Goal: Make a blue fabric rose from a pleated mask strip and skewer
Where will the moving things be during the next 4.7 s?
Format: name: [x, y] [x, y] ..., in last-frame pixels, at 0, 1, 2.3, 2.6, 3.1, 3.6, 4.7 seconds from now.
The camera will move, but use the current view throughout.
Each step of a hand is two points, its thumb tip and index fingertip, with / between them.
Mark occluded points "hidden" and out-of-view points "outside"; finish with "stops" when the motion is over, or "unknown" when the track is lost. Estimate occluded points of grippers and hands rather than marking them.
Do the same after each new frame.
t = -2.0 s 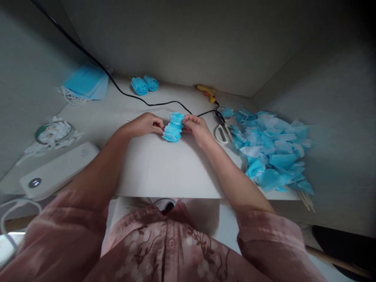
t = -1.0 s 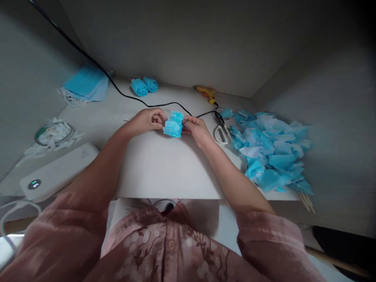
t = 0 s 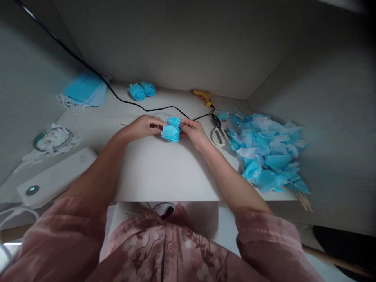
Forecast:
blue fabric rose on a skewer: [171, 132] [170, 132] [170, 131] [170, 130] [170, 133] [175, 116] [191, 119]
left hand: [163, 131]/[169, 129] [162, 132]/[168, 129] [162, 129]/[169, 123] [161, 128]/[169, 122] [163, 130]/[169, 126] [168, 120]/[169, 116] [177, 132]/[175, 129]
right hand: [176, 125]/[176, 126] [174, 127]/[172, 125] [175, 125]/[172, 123] [177, 121]/[172, 120] [175, 123]/[170, 128] [203, 110]/[189, 93] [176, 128]/[182, 101]

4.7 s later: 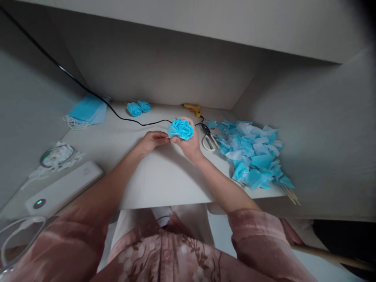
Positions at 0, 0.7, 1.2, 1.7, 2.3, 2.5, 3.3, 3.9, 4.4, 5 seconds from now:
blue fabric rose on a skewer: [181, 129] [178, 130] [168, 128] [163, 121] [159, 111] [159, 114] [162, 130] [198, 112] [203, 120] [196, 129]
left hand: [171, 141]/[169, 139] [168, 141]/[167, 138] [167, 137]/[165, 134] [169, 137]/[167, 139] [166, 131]/[164, 132] [136, 116]/[142, 99] [175, 141]/[161, 103] [171, 135]/[173, 130] [176, 139]/[169, 147] [172, 141]/[168, 148]
right hand: [168, 138]/[173, 116] [164, 141]/[172, 111] [162, 151]/[171, 103] [167, 142]/[166, 124] [170, 137]/[168, 131] [169, 138]/[168, 137] [168, 140]/[165, 143] [174, 132]/[173, 129] [172, 133]/[171, 132] [172, 135]/[170, 138]

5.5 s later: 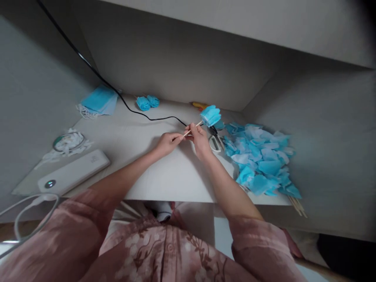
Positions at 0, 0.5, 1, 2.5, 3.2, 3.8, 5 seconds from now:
blue fabric rose on a skewer: [210, 116] [208, 116] [192, 120] [159, 124] [167, 133] [172, 136] [177, 126]
short wooden skewer piece: [178, 139] [121, 141] [53, 142] stops
right hand: [190, 120]/[185, 129] [188, 123]/[183, 131] [174, 137]/[171, 138] [168, 141]/[165, 141] [170, 142]/[168, 146] [171, 143]/[171, 148] [175, 138]/[175, 143]

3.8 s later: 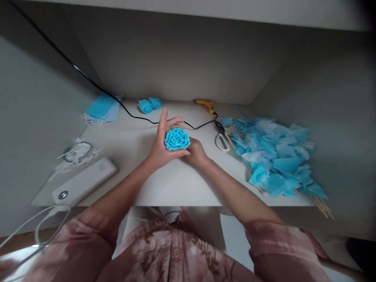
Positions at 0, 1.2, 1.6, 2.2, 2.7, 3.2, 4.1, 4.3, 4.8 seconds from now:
blue fabric rose on a skewer: [177, 139] [181, 129] [178, 136] [179, 133] [174, 134] [173, 136] [182, 131] stops
left hand: [189, 157]/[165, 108] [185, 157]/[161, 105] [190, 156]/[168, 107] [188, 157]/[168, 109] [186, 153]/[164, 105] [185, 148]/[165, 110] [192, 141]/[176, 103] [191, 138]/[176, 105] [186, 150]/[172, 99]

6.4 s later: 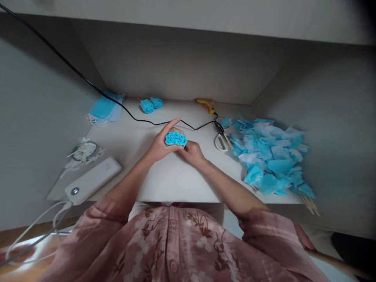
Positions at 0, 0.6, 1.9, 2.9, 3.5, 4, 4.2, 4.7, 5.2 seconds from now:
blue fabric rose on a skewer: [176, 139] [178, 135] [176, 140] [174, 137] [176, 134] [174, 134] [174, 137] [179, 133] [176, 136]
left hand: [185, 149]/[179, 118] [177, 157]/[173, 109] [182, 154]/[181, 118] [181, 154]/[172, 112] [182, 154]/[169, 110] [182, 153]/[170, 110] [183, 149]/[173, 113] [182, 151]/[167, 108] [182, 148]/[171, 110]

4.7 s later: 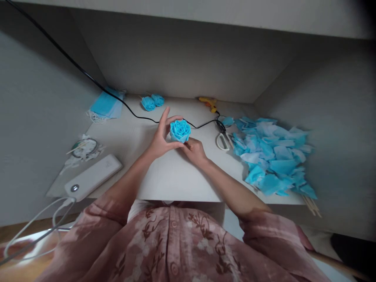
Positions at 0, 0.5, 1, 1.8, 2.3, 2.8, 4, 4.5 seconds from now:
left hand: [183, 150]/[169, 105] [183, 146]/[172, 108] [180, 145]/[166, 105] [181, 142]/[172, 110] [182, 153]/[168, 106] [184, 148]/[173, 110] [185, 150]/[173, 109] [185, 152]/[172, 109]

